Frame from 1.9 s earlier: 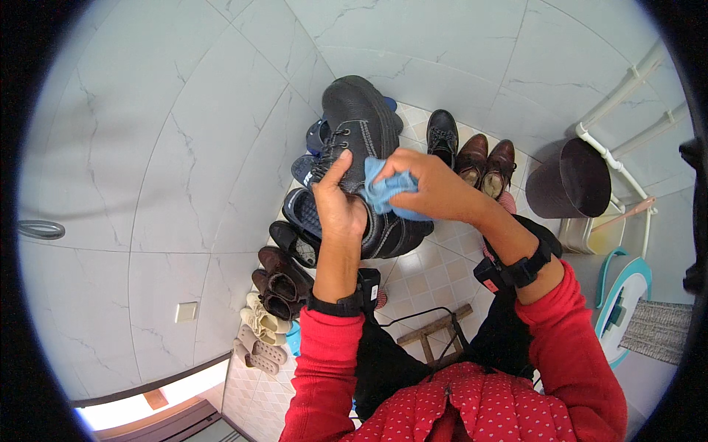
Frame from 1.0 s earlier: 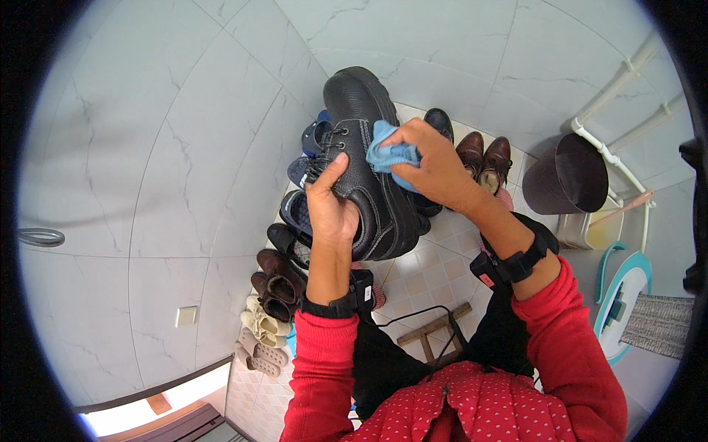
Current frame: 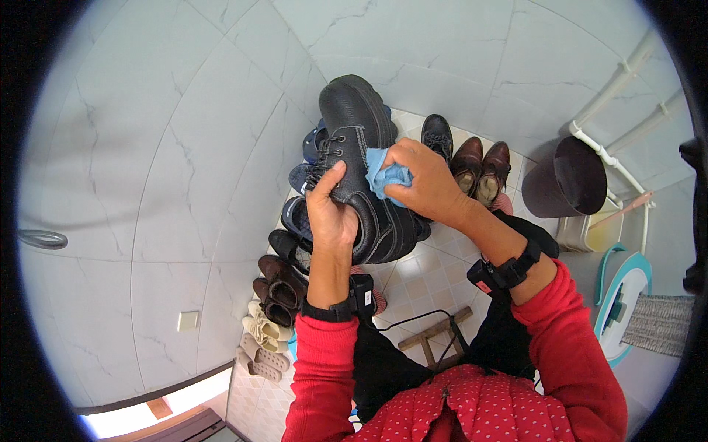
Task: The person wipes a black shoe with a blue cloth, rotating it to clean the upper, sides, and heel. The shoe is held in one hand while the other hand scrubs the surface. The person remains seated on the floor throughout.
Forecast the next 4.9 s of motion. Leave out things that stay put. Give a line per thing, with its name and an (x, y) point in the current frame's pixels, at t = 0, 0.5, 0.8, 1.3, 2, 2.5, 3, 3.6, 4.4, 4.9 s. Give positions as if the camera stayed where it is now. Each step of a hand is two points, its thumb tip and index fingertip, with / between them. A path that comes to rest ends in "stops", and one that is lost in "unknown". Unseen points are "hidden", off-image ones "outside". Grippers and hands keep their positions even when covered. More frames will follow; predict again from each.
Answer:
black lace-up work shoe: (358, 164) (385, 168) (394, 171) (394, 172) (402, 173) (395, 171) (398, 167) (378, 160) (344, 163) (346, 168)
blue cloth: (386, 177) (421, 124) (440, 110) (433, 110) (431, 109) (424, 119) (441, 109) (414, 136) (390, 198) (390, 218)
left hand: (336, 162)/(341, 149) (382, 179)/(375, 154) (401, 188)/(399, 170) (414, 200)/(411, 192) (425, 206)/(421, 206) (414, 196)/(412, 194) (413, 188)/(413, 179) (378, 167)/(380, 158) (326, 157)/(329, 147) (326, 159)/(328, 151)
right hand: (389, 185)/(387, 168) (425, 130)/(425, 112) (440, 112)/(442, 96) (437, 118)/(436, 97) (441, 120)/(435, 100) (431, 126)/(425, 108) (443, 108)/(444, 94) (413, 133)/(416, 125) (400, 202)/(389, 186) (397, 222)/(383, 209)

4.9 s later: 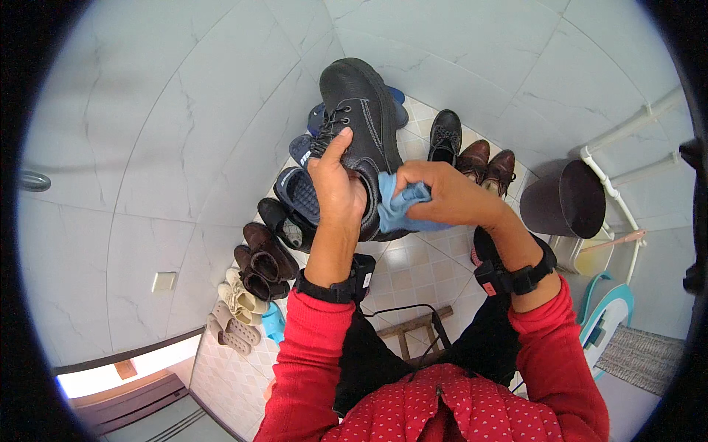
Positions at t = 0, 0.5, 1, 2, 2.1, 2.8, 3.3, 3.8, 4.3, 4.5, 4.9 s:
black lace-up work shoe: (364, 144) (371, 147) (374, 150) (382, 150) (383, 150) (388, 154) (381, 152) (363, 149) (382, 141) (384, 143) (392, 141)
blue cloth: (403, 203) (408, 172) (411, 163) (410, 180) (410, 171) (417, 152) (412, 171) (414, 200) (416, 165) (415, 163) (429, 143)
left hand: (345, 131)/(348, 122) (349, 132)/(352, 121) (351, 130)/(356, 123) (362, 132)/(374, 128) (362, 132)/(374, 127) (364, 133)/(381, 129) (360, 132)/(368, 128) (339, 128)/(347, 121) (344, 125)/(366, 115) (337, 124)/(362, 112) (361, 129)/(384, 123)
right hand: (409, 209)/(397, 193) (410, 180)/(404, 164) (411, 168)/(411, 152) (411, 180)/(406, 163) (412, 172)/(408, 156) (422, 157)/(417, 140) (410, 177)/(408, 162) (422, 202)/(411, 185) (413, 169)/(415, 152) (415, 168)/(417, 150) (429, 145)/(432, 131)

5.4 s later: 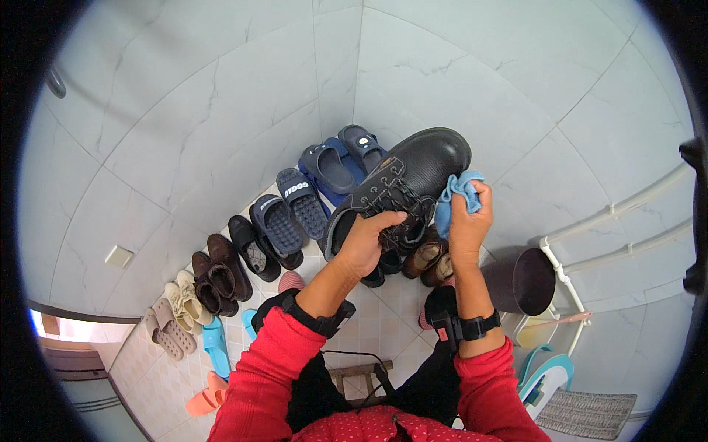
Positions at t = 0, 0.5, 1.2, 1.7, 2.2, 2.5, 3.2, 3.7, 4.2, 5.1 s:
black lace-up work shoe: (398, 196) (408, 202) (391, 206) (384, 215) (386, 210) (377, 207) (382, 209) (382, 208) (387, 209) (396, 205)
blue cloth: (459, 198) (478, 194) (468, 192) (453, 194) (465, 195) (440, 192) (459, 193) (460, 196) (463, 199) (458, 195)
left hand: (399, 212)/(404, 197) (403, 204)/(416, 199) (415, 233)/(418, 210) (415, 241)/(419, 227) (409, 227)/(412, 211) (403, 224)/(406, 211) (406, 225)/(409, 215) (406, 225)/(408, 221) (396, 217)/(400, 224) (375, 189)/(398, 188)
right hand: (456, 193)/(465, 187) (480, 187)/(489, 182) (465, 194)/(476, 184) (449, 198)/(457, 184) (463, 198)/(472, 185) (443, 205)/(447, 189) (454, 198)/(463, 184) (460, 193)/(467, 183) (462, 191)/(464, 184) (455, 193)/(464, 189)

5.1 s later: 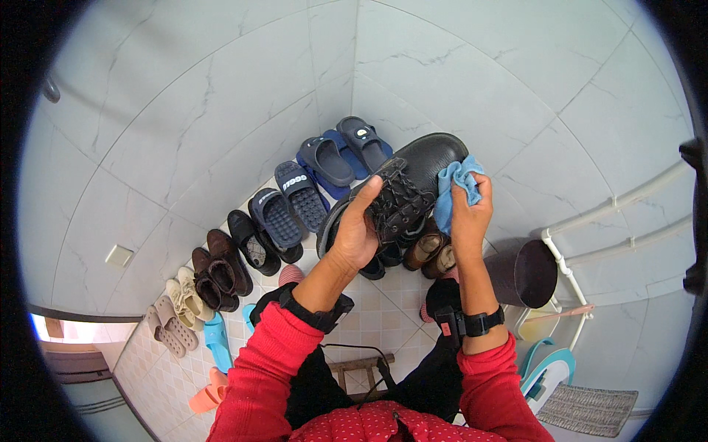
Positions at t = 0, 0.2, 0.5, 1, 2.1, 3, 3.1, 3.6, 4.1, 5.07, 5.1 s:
black lace-up work shoe: (394, 197) (395, 194) (389, 189) (380, 190) (377, 215) (377, 214) (377, 215) (380, 215) (379, 215) (374, 210) (374, 210)
blue cloth: (458, 186) (457, 185) (436, 197) (461, 195) (430, 195) (430, 202) (424, 204) (433, 200) (426, 208) (441, 197) (444, 195)
left hand: (372, 180)/(396, 179) (355, 173)/(392, 175) (364, 180)/(385, 176) (398, 193)/(394, 179) (420, 246)/(413, 235) (424, 248)/(404, 247) (422, 248)/(403, 247) (421, 252)/(404, 250) (419, 249)/(403, 247) (413, 228)/(405, 215) (413, 227)/(406, 213)
right hand: (454, 184)/(464, 179) (453, 185)/(463, 181) (434, 191)/(441, 187) (468, 178)/(467, 176) (432, 205)/(433, 189) (424, 206)/(424, 193) (420, 207)/(419, 194) (427, 202)/(429, 188) (424, 213)/(423, 199) (446, 201)/(448, 188) (446, 199)/(448, 186)

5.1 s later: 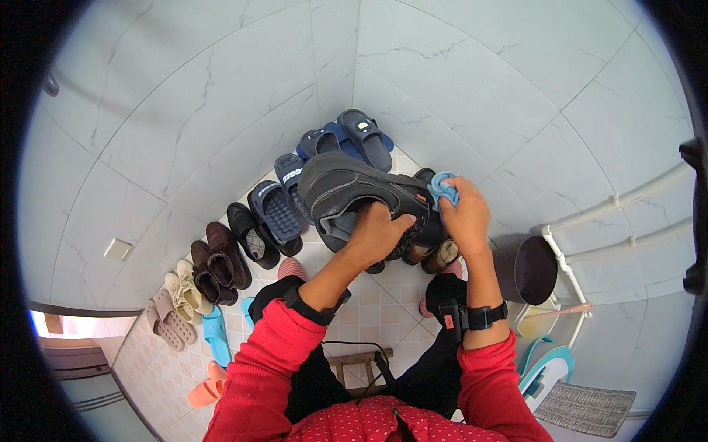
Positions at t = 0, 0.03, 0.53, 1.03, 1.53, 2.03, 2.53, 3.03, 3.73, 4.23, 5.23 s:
black lace-up work shoe: (374, 202) (374, 202) (367, 200) (362, 197) (359, 194) (359, 191) (368, 190) (374, 191) (403, 198) (399, 174) (402, 190)
blue cloth: (442, 190) (445, 189) (440, 195) (441, 194) (444, 191) (445, 188) (455, 192) (462, 192) (478, 182) (459, 182) (443, 171)
left hand: (413, 221)/(405, 208) (413, 220)/(406, 206) (404, 209)/(402, 201) (396, 199)/(395, 195) (390, 190)/(388, 185) (387, 185)/(384, 178) (374, 174)/(378, 170) (386, 178)/(390, 170) (425, 232)/(423, 205) (411, 199)/(417, 176) (401, 185)/(410, 174)
right hand: (447, 195)/(449, 181) (447, 193)/(450, 180) (443, 199)/(447, 186) (440, 200)/(443, 186) (444, 197)/(448, 184) (446, 195)/(450, 179) (451, 179)/(456, 173) (462, 172)/(464, 172) (475, 170)/(481, 167) (453, 177)/(461, 173) (435, 166)/(448, 160)

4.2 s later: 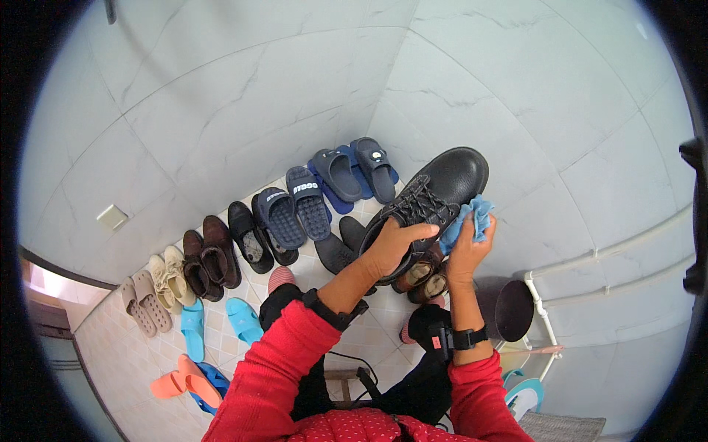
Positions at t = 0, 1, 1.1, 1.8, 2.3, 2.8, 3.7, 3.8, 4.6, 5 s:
black lace-up work shoe: (425, 208) (424, 221) (418, 220) (424, 229) (407, 217) (412, 225) (412, 218) (414, 219) (414, 221) (420, 230)
blue cloth: (468, 222) (458, 211) (445, 211) (461, 217) (428, 216) (442, 214) (434, 215) (439, 213) (439, 216) (469, 210)
left hand: (433, 230)/(439, 211) (425, 217)/(431, 209) (418, 207)/(422, 199) (426, 218)/(432, 215) (402, 196)/(406, 192) (412, 208)/(419, 204) (402, 209)/(407, 203) (404, 211)/(409, 206) (404, 215)/(408, 208) (413, 233)/(416, 222)
right hand: (464, 218)/(471, 215) (453, 206)/(463, 203) (435, 210)/(449, 206) (465, 206)/(469, 206) (419, 216)/(431, 211) (441, 208)/(450, 207) (435, 214)/(443, 211) (440, 212)/(448, 210) (438, 216)/(447, 212) (473, 206)/(476, 209)

